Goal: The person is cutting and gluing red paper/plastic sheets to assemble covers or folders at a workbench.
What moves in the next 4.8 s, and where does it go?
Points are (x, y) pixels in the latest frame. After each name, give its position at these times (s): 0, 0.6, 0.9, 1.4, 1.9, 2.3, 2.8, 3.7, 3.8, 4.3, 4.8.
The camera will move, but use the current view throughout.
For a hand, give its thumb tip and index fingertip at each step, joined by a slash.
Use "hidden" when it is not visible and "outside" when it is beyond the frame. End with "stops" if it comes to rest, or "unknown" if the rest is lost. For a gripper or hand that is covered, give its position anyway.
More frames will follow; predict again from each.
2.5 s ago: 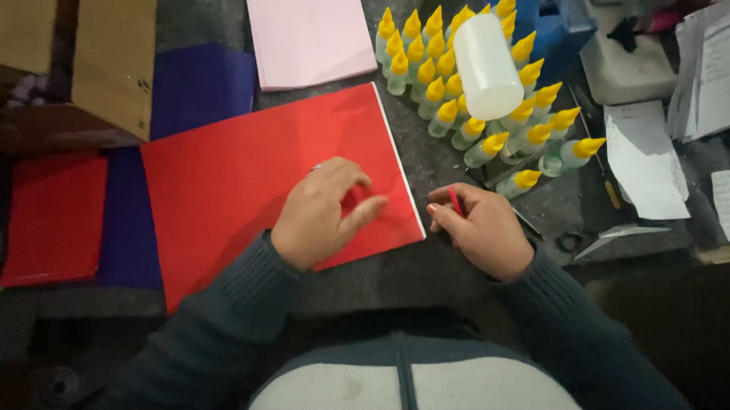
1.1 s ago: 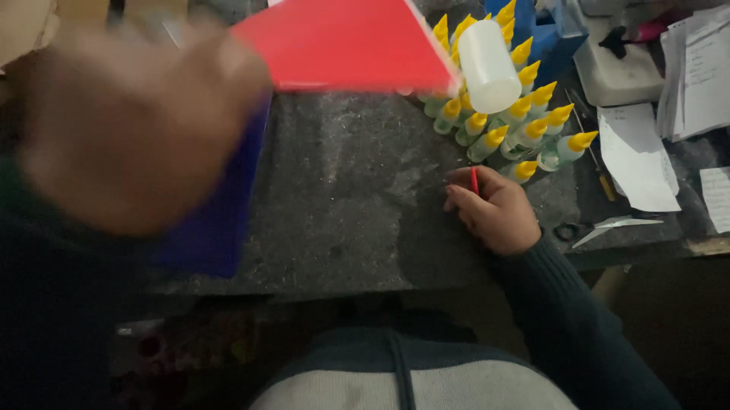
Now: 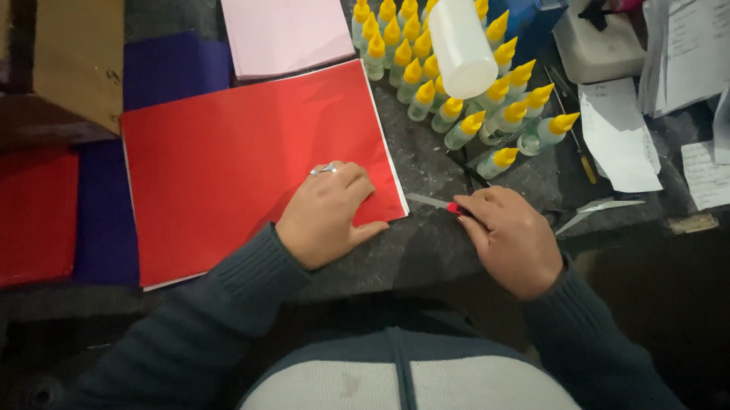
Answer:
red-handled utility knife: (456, 208) (455, 209) (458, 203) (461, 201) (453, 197) (444, 192) (457, 194) (457, 200) (456, 199) (456, 196) (463, 196)
left hand: (382, 229)/(366, 197) (372, 208)/(362, 203) (363, 200)/(375, 153) (383, 237)/(375, 205) (381, 240)/(375, 196) (375, 230)/(372, 198) (355, 216)/(392, 176) (358, 208)/(399, 164) (364, 217)/(390, 186) (383, 241)/(376, 204) (371, 224)/(382, 192)
right hand: (462, 219)/(458, 200) (461, 222)/(457, 201) (459, 217)/(461, 197) (462, 215)/(464, 197) (436, 206)/(423, 199) (429, 200)/(411, 188) (441, 203)/(427, 189) (442, 210)/(430, 187) (444, 212)/(429, 192) (442, 206)/(427, 188) (444, 206)/(434, 184)

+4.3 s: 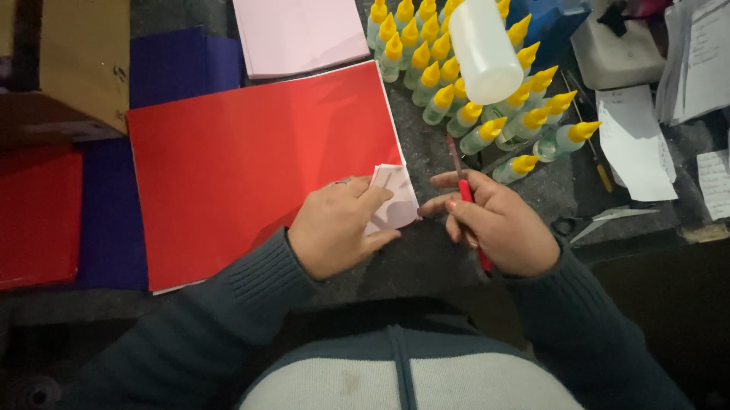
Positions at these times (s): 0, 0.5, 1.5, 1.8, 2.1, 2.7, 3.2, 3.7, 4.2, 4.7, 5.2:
stack of red sheets with pale backs: (268, 175) (269, 176) (267, 179) (265, 178) (267, 179) (267, 178) (267, 179) (268, 179) (264, 180) (266, 172) (272, 155)
red-handled utility knife: (465, 192) (473, 193) (471, 215) (469, 216) (469, 216) (469, 216) (468, 217) (458, 219) (440, 221) (429, 219) (429, 221)
left hand: (392, 238)/(385, 200) (381, 220)/(393, 188) (391, 237)/(387, 185) (391, 238)/(387, 187) (392, 239)/(388, 187) (392, 238)/(387, 187) (393, 238)/(387, 188) (395, 235)/(387, 190) (367, 215)/(389, 200) (368, 217)/(393, 203) (361, 212)/(395, 200)
right hand: (452, 202)/(435, 184) (454, 203)/(443, 180) (479, 224)/(475, 206) (478, 227)/(473, 209) (478, 227)/(473, 209) (478, 227)/(472, 209) (476, 228)/(471, 210) (470, 228)/(460, 210) (455, 233)/(441, 213) (443, 230)/(430, 214) (441, 231)/(430, 216)

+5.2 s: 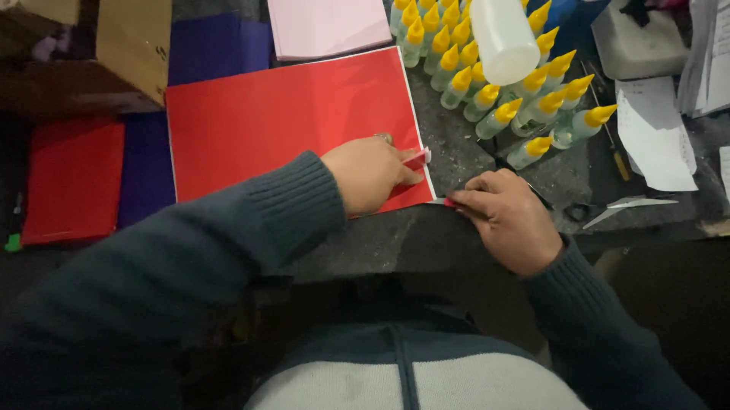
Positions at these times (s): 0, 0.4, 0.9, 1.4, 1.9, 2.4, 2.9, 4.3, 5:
stack of red sheets with pale backs: (297, 131) (297, 124) (304, 118) (306, 116) (308, 114) (308, 117) (309, 117) (311, 150) (308, 151)
red-handled utility knife: (451, 202) (435, 205) (402, 214) (355, 228) (297, 246) hidden hidden (505, 191) (501, 202)
left hand: (382, 191)/(415, 181) (384, 176)/(423, 175) (396, 175)/(427, 176) (402, 183)/(428, 175) (420, 177)/(422, 171) (408, 186)/(428, 181) (399, 183)/(428, 180) (423, 207)/(413, 194) (425, 215)/(428, 173)
right hand: (462, 212)/(452, 197) (447, 216)/(437, 201) (420, 225)/(403, 209) (365, 235)/(362, 230) (315, 256)/(300, 248) (305, 276)/(307, 270) (279, 281)/(277, 273) (513, 204)/(509, 184) (507, 211)/(504, 194)

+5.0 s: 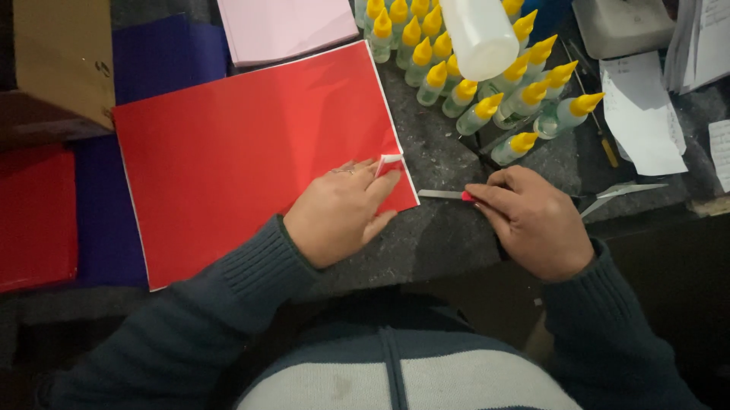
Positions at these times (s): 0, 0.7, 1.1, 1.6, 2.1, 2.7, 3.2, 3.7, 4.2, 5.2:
stack of red sheets with pale backs: (262, 162) (259, 163) (258, 162) (257, 162) (257, 153) (259, 139) (260, 122) (254, 117) (250, 119) (257, 120)
red-handled utility knife: (469, 196) (466, 198) (465, 198) (451, 199) (438, 203) (431, 209) (394, 220) (322, 240) (252, 259) (204, 292)
left hand: (391, 216)/(390, 174) (387, 224)/(384, 174) (387, 224)/(383, 173) (387, 208)/(389, 181) (366, 201)/(378, 193) (351, 189)/(392, 171) (357, 172)/(394, 162) (357, 170)/(392, 162) (351, 172)/(387, 163) (367, 175)/(393, 166)
right hand: (476, 205)/(472, 188) (474, 210)/(467, 190) (474, 210)/(467, 190) (463, 210)/(451, 190) (453, 212)/(441, 197) (445, 217)/(435, 202) (412, 230)/(395, 215) (344, 248)/(329, 238) (275, 266)/(263, 255) (223, 305)/(210, 288)

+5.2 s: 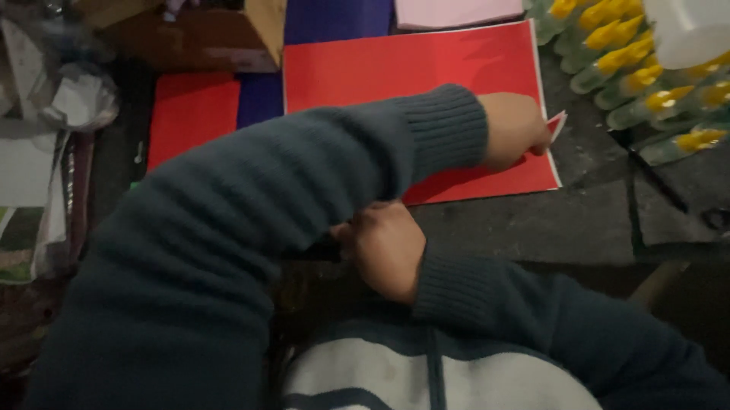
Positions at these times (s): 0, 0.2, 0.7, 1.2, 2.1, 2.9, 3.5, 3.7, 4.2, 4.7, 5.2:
stack of red sheets with pale backs: (416, 77) (423, 79) (491, 85) (573, 66) (502, 78) (463, 79) (395, 109) stops
red sheet with pale pink back: hidden hidden hidden hidden hidden hidden (399, 106) (416, 114) (556, 134) (503, 33) (472, 39)
red-handled utility knife: (334, 231) (364, 246) (608, 208) outside outside outside stops
left hand: (510, 153)/(537, 150) (504, 156)/(538, 157) (523, 193)/(533, 162) (532, 194)/(581, 151) (503, 184)/(524, 149) (496, 190)/(517, 153) (497, 183)/(512, 150) (513, 190)/(531, 152) (558, 135)/(610, 78) unknown
right hand: (346, 249)/(333, 231) (383, 257)/(362, 242) (623, 227)/(603, 204) outside (728, 169)/outside (609, 195)/(612, 172) (577, 196)/(580, 173) (584, 187)/(595, 152) (634, 138)/(680, 58) (614, 122)/(606, 60) (564, 103)/(557, 106)

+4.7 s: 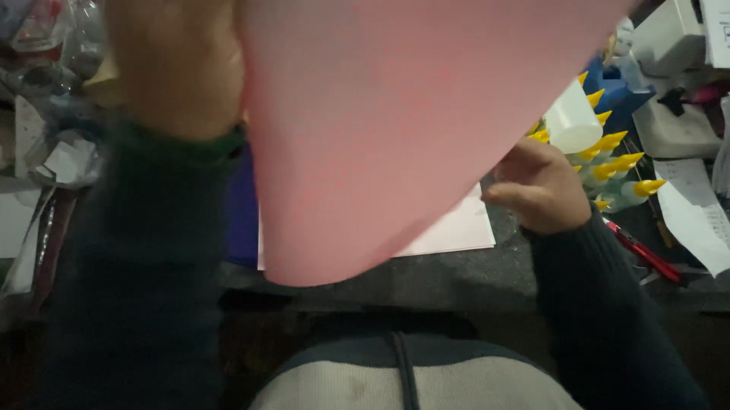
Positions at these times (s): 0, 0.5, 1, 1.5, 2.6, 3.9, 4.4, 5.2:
red sheet with pale pink back: (394, 120) (384, 118) (380, 150) (383, 164) (393, 171) (396, 172) (386, 185) (391, 180)
right hand: (480, 188)/(473, 141) (468, 168)/(465, 169) (470, 167)/(469, 157) (467, 191)/(457, 177) (472, 162)/(474, 168) (451, 149)/(450, 118) (395, 135)/(378, 118) (405, 126)/(389, 106)

